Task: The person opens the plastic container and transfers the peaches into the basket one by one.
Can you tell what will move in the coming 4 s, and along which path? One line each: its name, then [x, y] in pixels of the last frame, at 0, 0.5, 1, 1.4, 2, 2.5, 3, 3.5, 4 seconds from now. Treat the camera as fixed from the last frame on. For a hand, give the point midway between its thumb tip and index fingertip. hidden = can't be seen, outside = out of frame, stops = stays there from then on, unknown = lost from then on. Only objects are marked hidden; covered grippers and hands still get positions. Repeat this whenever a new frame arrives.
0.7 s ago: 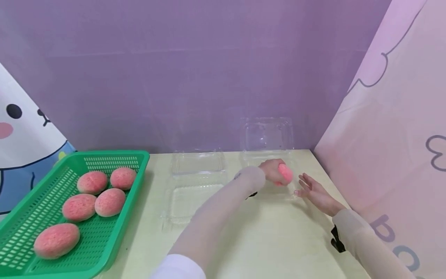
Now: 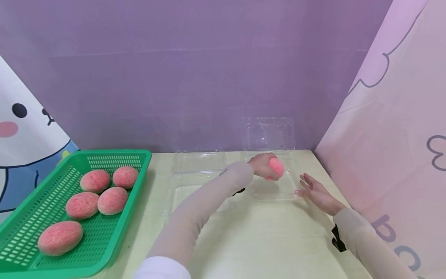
pink peach: [276, 168] [269, 170] [261, 172] [254, 175] [242, 178] [230, 177] [214, 178] [198, 175] [182, 173]
left hand: [276, 170] [271, 172] [263, 175] [256, 177] [245, 180] [233, 180] [217, 180] [202, 176] [185, 172]

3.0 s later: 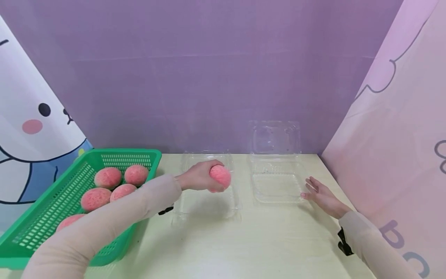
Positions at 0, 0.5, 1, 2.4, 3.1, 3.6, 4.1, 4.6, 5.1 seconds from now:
pink peach: [220, 177] [205, 174] [190, 172] [137, 181] [121, 196] [111, 212] [115, 220] [116, 222] [113, 224]
left hand: [223, 180] [208, 175] [193, 171] [143, 178] [122, 191] [115, 213] [124, 220] [125, 222] [120, 225]

